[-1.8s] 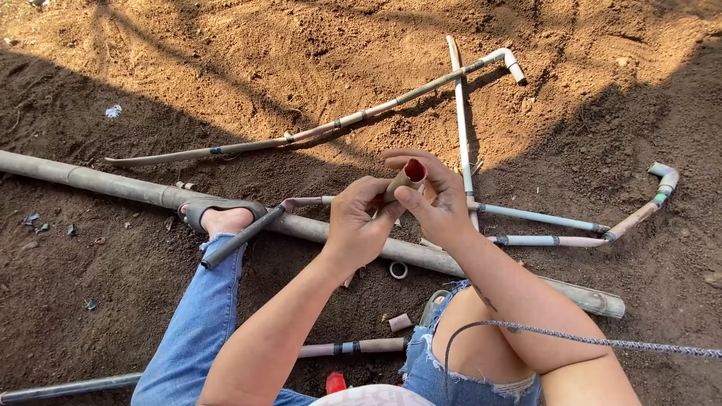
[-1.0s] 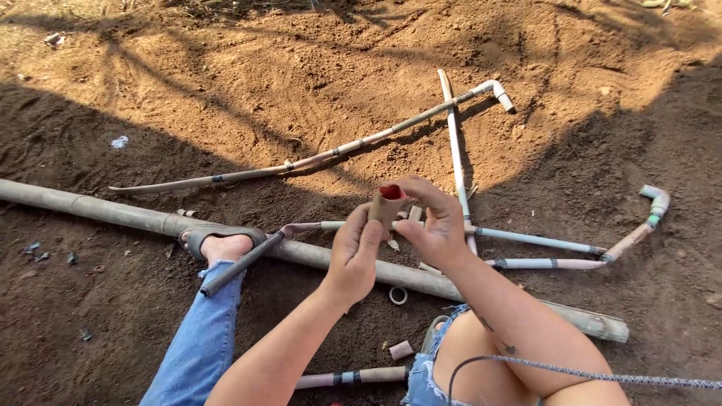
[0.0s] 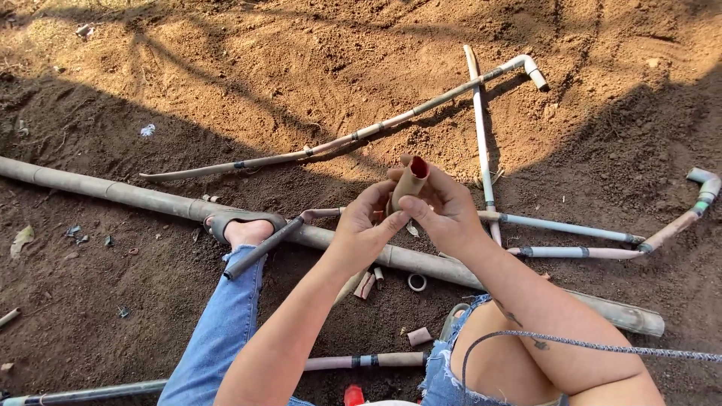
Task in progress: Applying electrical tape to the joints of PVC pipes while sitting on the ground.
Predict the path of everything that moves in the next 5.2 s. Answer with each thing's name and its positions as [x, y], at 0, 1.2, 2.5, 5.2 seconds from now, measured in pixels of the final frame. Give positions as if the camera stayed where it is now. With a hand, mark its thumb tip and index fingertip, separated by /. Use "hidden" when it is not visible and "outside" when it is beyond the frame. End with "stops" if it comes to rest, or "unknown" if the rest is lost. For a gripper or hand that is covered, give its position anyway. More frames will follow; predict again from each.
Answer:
bent tan PVC pipe: [381, 237] [397, 268] [429, 297] [205, 354]
left hand: [412, 214]/[408, 187] [414, 259]/[421, 239] [448, 315]/[450, 302] [58, 387]/[41, 382]
right hand: [401, 200]/[401, 157] [401, 253]/[408, 222] [448, 290]/[458, 298] [491, 273]/[496, 262]

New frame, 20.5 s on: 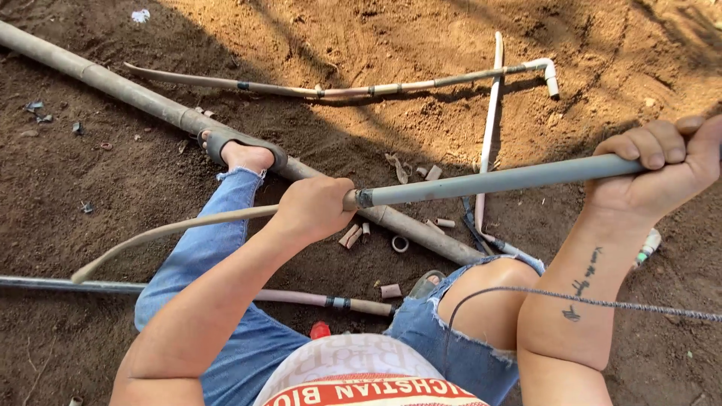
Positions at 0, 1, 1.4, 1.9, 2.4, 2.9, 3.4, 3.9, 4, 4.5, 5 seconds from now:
bent tan PVC pipe: [209, 219] [220, 163] [230, 144] [218, 130] [208, 144] [215, 152] [225, 148] [223, 154] [224, 155] [233, 154] [238, 146]
jointed blue-gray and tan pipe with dark end: [564, 171] [568, 304] [571, 321] [437, 256] [413, 250] [455, 270] [499, 292] [577, 325] [580, 326] [585, 328] [595, 342]
left hand: [348, 206]/[337, 203] [350, 226]/[341, 216] [348, 208]/[343, 202] [351, 206]/[348, 208] [350, 214]/[345, 221] [351, 220]/[345, 223] [350, 218]/[345, 226] [350, 228]/[346, 223] [350, 231]/[347, 223] [351, 227]/[349, 219] [361, 220]/[357, 222]
right hand: outside/[696, 135] [623, 306]/[592, 305] [557, 336]/[547, 352] [448, 249]/[440, 244] [422, 239]/[431, 251] [420, 236]/[428, 244] [424, 239]/[415, 240] [419, 239]/[415, 244] [418, 235]/[416, 244] [422, 221]/[420, 234] [426, 245]/[418, 245]

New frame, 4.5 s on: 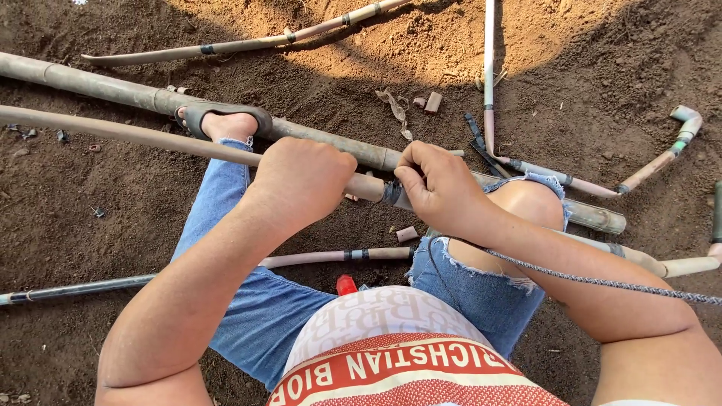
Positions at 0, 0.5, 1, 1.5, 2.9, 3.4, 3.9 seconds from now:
bent tan PVC pipe: [175, 142] [169, 135] [169, 152] [173, 147] [195, 225] [149, 295] [281, 315]
jointed blue-gray and tan pipe with dark end: [609, 249] [621, 266] [682, 272] [617, 266] [583, 223] [502, 140] [429, 98]
left hand: [332, 186]/[327, 178] [337, 178]/[333, 181] [337, 195]/[330, 188] [331, 199]/[333, 184] [327, 228]/[309, 211] [276, 248]/[262, 249] [342, 256]/[330, 258]
right hand: [402, 164]/[404, 179] [410, 191]/[402, 192] [397, 193]/[411, 198] [406, 189]/[402, 196] [670, 227]/[697, 232] unknown

